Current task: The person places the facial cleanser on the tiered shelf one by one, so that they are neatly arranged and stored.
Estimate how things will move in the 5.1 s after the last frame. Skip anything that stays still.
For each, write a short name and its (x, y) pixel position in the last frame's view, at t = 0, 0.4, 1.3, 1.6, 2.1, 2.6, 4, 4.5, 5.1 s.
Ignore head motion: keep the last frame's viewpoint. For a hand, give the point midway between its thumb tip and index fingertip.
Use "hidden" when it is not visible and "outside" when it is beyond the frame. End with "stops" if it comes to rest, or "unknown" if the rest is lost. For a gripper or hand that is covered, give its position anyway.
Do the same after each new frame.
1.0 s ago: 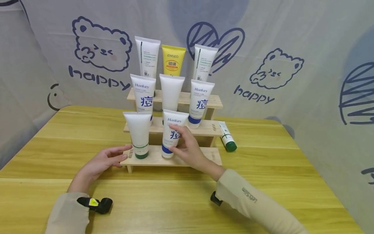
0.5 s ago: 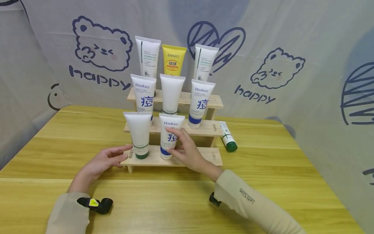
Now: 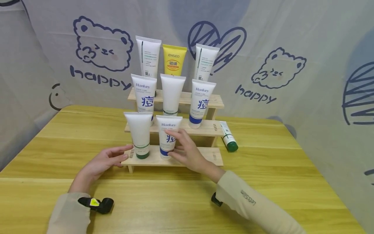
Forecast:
white cleanser tube with green cap: (228, 136) (228, 136) (228, 136) (228, 136) (228, 136) (228, 136) (228, 137) (233, 135) (238, 130)
right hand: (168, 141) (177, 145) (210, 146) (219, 141) (228, 134) (230, 130) (226, 134) (233, 134) (238, 132)

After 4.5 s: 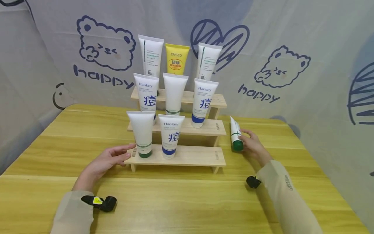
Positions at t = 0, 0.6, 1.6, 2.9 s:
white cleanser tube with green cap: (236, 135) (241, 129) (243, 128) (209, 131)
right hand: (235, 133) (240, 131) (241, 130) (206, 132)

